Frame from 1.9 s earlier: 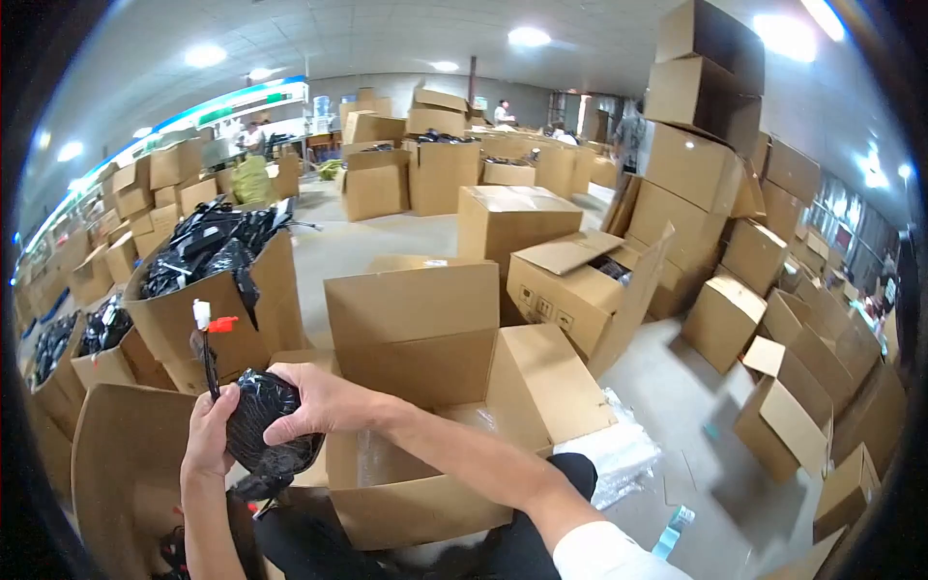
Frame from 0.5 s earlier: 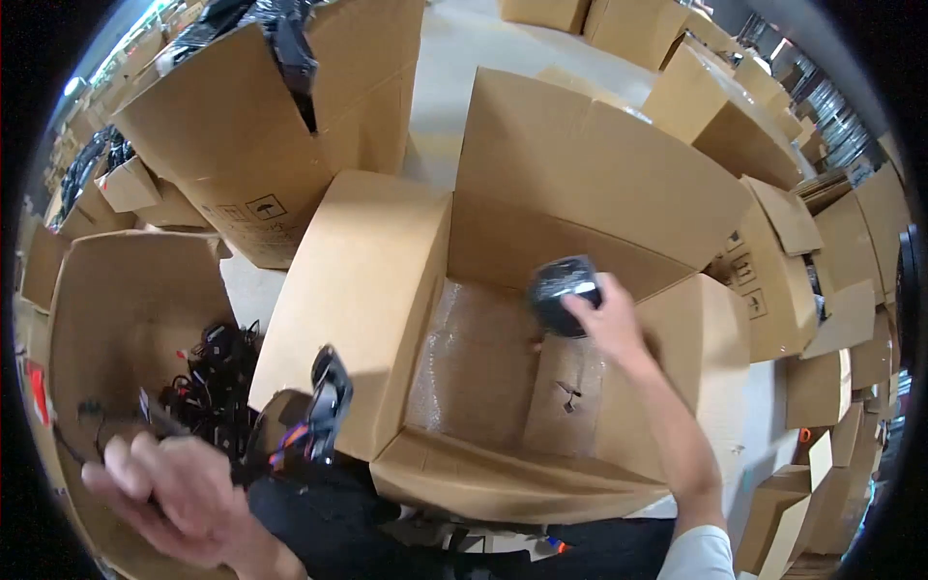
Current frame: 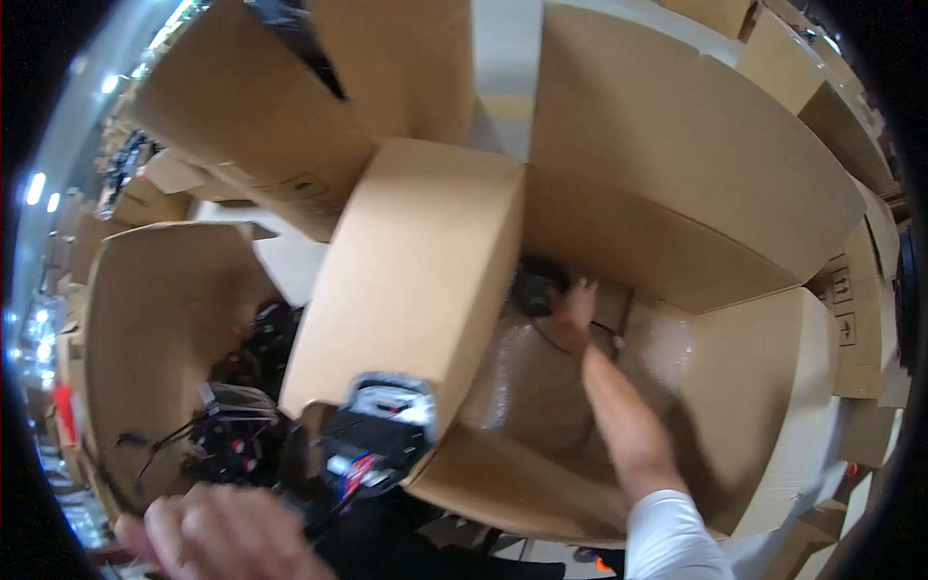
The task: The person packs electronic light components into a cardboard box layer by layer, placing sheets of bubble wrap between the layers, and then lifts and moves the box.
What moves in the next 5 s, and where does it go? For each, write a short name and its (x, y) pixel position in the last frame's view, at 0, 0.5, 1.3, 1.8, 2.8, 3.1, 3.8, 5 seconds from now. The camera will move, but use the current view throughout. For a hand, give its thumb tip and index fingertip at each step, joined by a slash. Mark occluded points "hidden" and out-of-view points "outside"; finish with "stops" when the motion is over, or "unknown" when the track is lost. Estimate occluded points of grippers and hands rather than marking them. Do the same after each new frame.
black light unit with wires: (380, 425) outside (656, 448) (476, 538) outside outside outside outside
glossy dark light cover: (304, 447) (304, 447) (326, 438) outside outside outside outside outside
right hand: (542, 289)/(565, 284) (501, 518)/(463, 466) (710, 434)/(686, 386) (497, 540)/(486, 519) outside/(602, 565) outside/(593, 577) outside/(589, 575) outside

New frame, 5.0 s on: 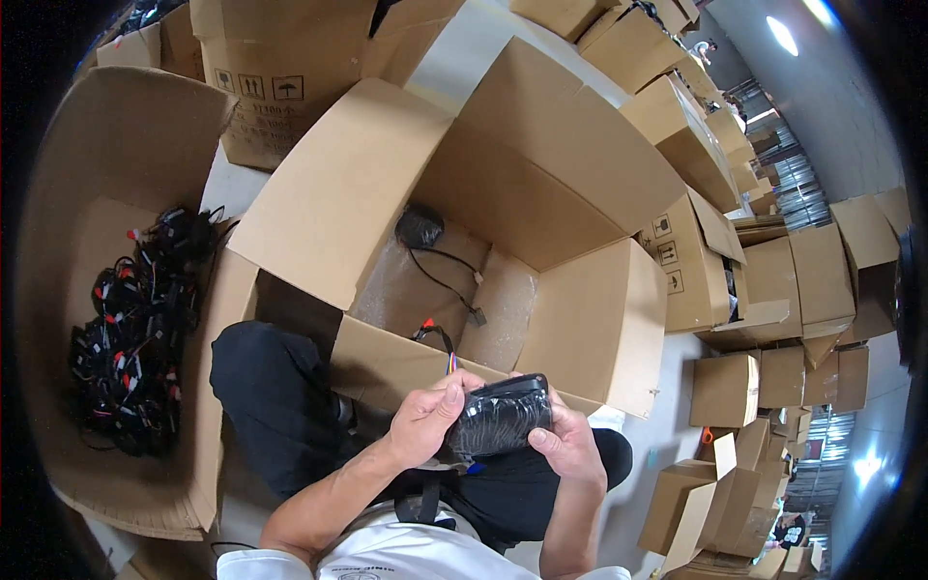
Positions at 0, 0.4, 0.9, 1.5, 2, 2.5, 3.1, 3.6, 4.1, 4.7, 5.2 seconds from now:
black light unit with wires: (499, 415) (492, 408) (505, 416) (514, 411) (525, 414) (525, 422) (532, 426) (538, 443) (538, 444) (560, 407) (679, 270)
glossy dark light cover: (499, 420) (492, 412) (504, 420) (513, 415) (523, 421) (523, 427) (531, 430) (536, 448) (536, 447) (560, 407) (679, 270)
left hand: (458, 390)/(489, 402) (480, 426)/(480, 406) (481, 420)/(477, 392) (451, 410)/(450, 365) (449, 428)/(436, 385) (461, 433)/(463, 394) (463, 424)/(463, 387) (461, 427)/(457, 392) (469, 446)/(472, 408) (468, 396)/(455, 377) (433, 225)/(433, 206)
right hand: (532, 434)/(514, 406) (511, 423)/(525, 391) (527, 407)/(523, 389) (503, 424)/(512, 393) (521, 418)/(519, 381) (496, 426)/(513, 384) (489, 438)/(511, 396) (499, 459)/(503, 430) (507, 457)/(511, 427) (524, 430)/(526, 396) (679, 281)/(671, 256)

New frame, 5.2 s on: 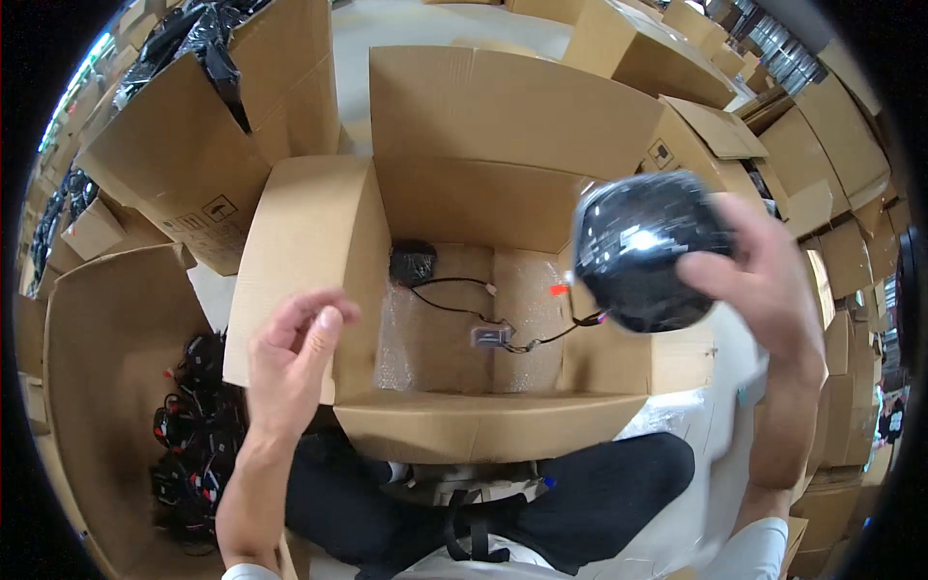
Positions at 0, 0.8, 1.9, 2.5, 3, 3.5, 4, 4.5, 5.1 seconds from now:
black light unit with wires: (650, 251) (464, 265) (471, 263) stops
glossy dark light cover: (650, 251) (464, 265) (471, 263) stops
black film-wrapped light unit with wires: hidden hidden (191, 381) (98, 479) (742, 167) (500, 176) (508, 270) (519, 266) (519, 266)
black film-wrapped light unit with wires: hidden hidden hidden hidden (293, 305) (279, 299) (285, 350) (425, 244) (555, 283)
left hand: (338, 317)/(340, 290) (396, 339)/(396, 314) (183, 394)/(181, 385) (115, 376)/(76, 345) (207, 244)/(228, 240) (180, 259)/(204, 248) (137, 292)/(153, 273) (295, 141)/(332, 132) (481, 283)/(482, 301)
right hand: (663, 259)/(650, 217) (448, 286)/(466, 264) (526, 325)/(524, 309) (119, 303)/(140, 295) (770, 174)/(745, 142) (519, 192)/(519, 174) (518, 277)/(529, 273) (455, 266)/(413, 254) (562, 256)/(571, 263)

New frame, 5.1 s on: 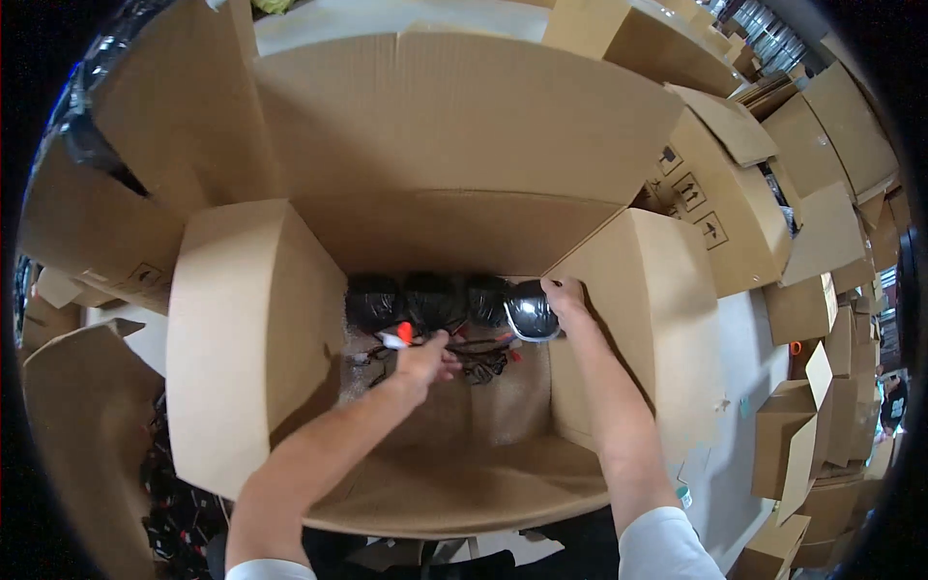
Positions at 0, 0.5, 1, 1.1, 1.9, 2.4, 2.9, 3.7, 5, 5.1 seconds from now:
black film-wrapped light unit with wires: (532, 310) (530, 299) (555, 292) (553, 293) (530, 296) stops
black film-wrapped light unit with wires: hidden hidden hidden hidden hidden hidden hidden outside (206, 554) (207, 564)
left hand: (441, 328)/(444, 348) (490, 322)/(499, 292) (525, 318)/(515, 300) (527, 320)/(525, 297) (178, 490)/(177, 490) unknown
right hand: (538, 276)/(550, 282) (544, 277)/(547, 273) (557, 294)/(553, 273) (573, 299)/(567, 275) (593, 434)/(595, 393) (271, 543)/(252, 505) outside unknown

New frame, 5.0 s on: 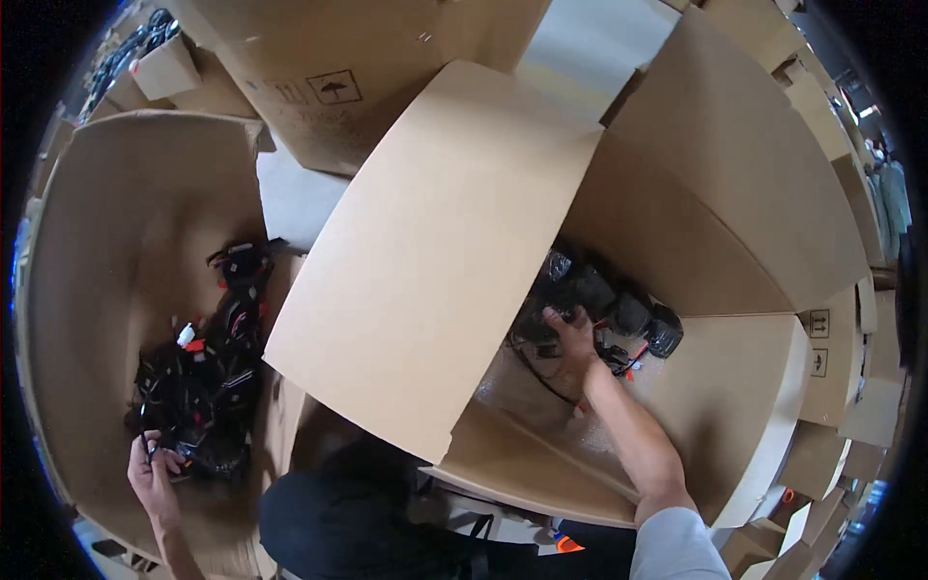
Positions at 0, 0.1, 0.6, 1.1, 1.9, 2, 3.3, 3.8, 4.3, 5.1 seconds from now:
black film-wrapped light unit with wires: (542, 316) (542, 297) (498, 320) (507, 318) (522, 314) stops
black film-wrapped light unit with wires: (213, 447) (209, 457) (194, 482) (224, 516) outside hidden (582, 342) (586, 348) (550, 340) (571, 340)
black light unit with wires: hidden hidden hidden (135, 558) (185, 467) (195, 484) hidden hidden hidden hidden
right hand: (534, 310)/(541, 299) (535, 304)/(546, 292) (510, 319)/(529, 299) (391, 434)/(387, 376) unknown

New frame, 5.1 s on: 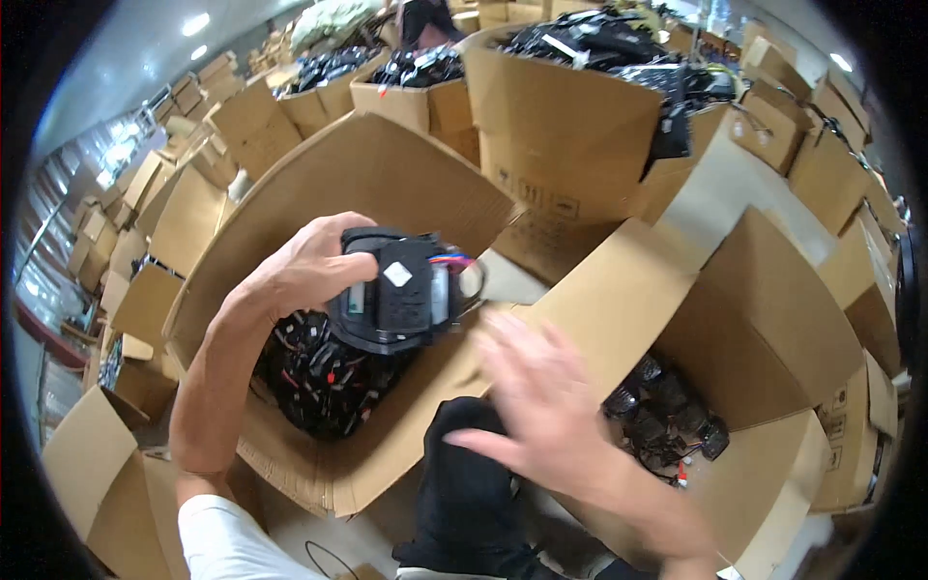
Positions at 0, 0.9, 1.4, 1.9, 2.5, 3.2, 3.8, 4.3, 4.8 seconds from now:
black film-wrapped light unit with wires: (392, 290) (683, 453) (668, 449) (668, 449) (668, 449) (668, 449) hidden hidden hidden
black film-wrapped light unit with wires: hidden hidden hidden (386, 339) (514, 272) (698, 471) (691, 467) (683, 463) (683, 463)
black light unit with wires: hidden hidden hidden (318, 318) hidden hidden hidden (333, 318) (303, 280)
left hand: (366, 273)/(377, 247) (648, 415)/(654, 412) (405, 279)/(403, 271) (397, 348)/(388, 331) (547, 190)/(559, 194) (659, 456)/(657, 455) (706, 442)/(708, 436) (326, 343)/(313, 325) (296, 271)/(302, 257)
right hand: (489, 413)/(508, 341) (694, 451)/(696, 449) (682, 459)/(685, 459) (695, 459)/(699, 449) (557, 373)/(579, 242) (696, 468)/(704, 471) (694, 489)/(696, 473) (723, 492)/(728, 483) (666, 422)/(670, 396)

